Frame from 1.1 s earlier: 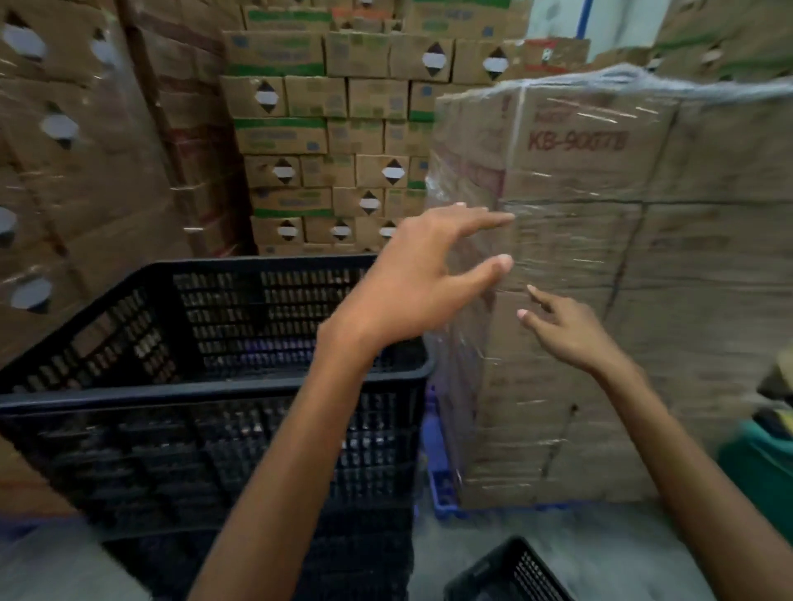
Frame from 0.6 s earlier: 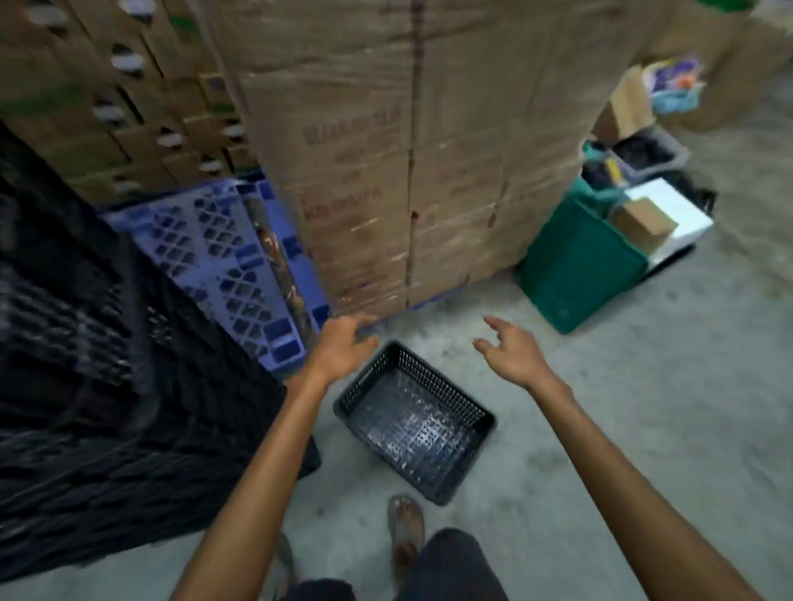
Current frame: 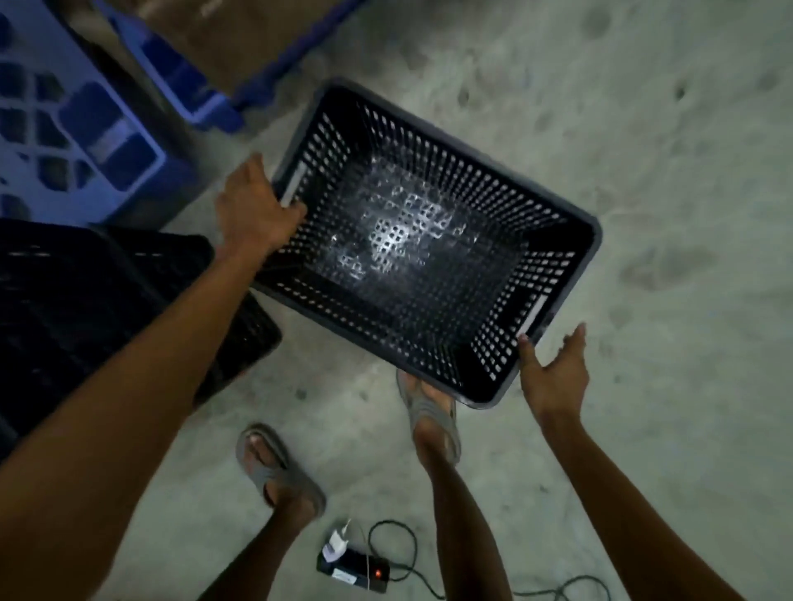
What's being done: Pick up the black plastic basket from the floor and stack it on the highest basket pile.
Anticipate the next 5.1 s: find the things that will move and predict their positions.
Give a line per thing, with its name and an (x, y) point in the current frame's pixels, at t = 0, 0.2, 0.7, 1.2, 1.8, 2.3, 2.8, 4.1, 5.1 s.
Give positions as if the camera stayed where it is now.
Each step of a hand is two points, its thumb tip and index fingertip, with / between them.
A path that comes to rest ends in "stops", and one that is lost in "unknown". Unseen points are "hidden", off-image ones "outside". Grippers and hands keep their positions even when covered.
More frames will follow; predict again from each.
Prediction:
black plastic basket: (419, 242) (420, 243) (426, 272) hidden hidden hidden hidden hidden hidden
left hand: (301, 204)/(252, 161) (307, 200)/(282, 184) (256, 199)/(242, 205) unknown
right hand: (523, 336)/(582, 327) (513, 317)/(545, 309) (613, 336)/(613, 336) unknown

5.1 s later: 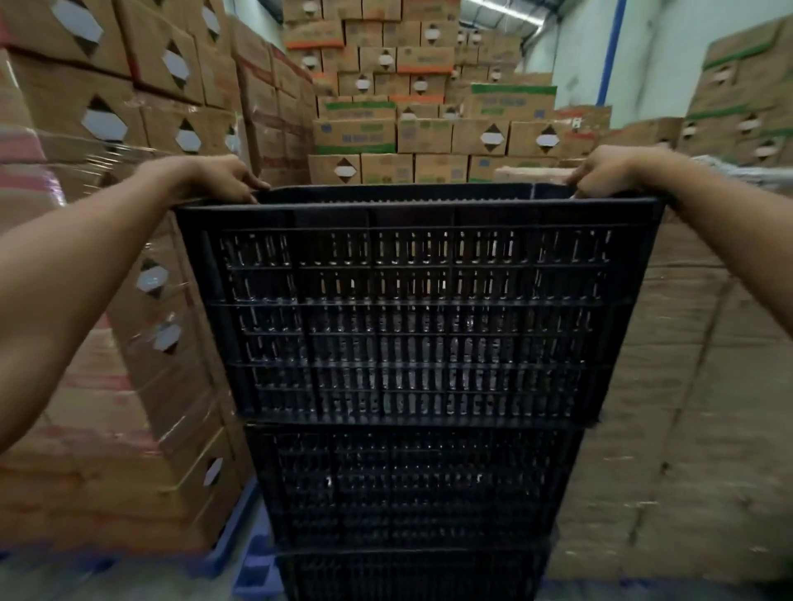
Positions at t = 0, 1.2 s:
left hand: (258, 201)/(266, 186) (277, 223)/(271, 191)
right hand: (570, 200)/(571, 184) (544, 209)/(551, 209)

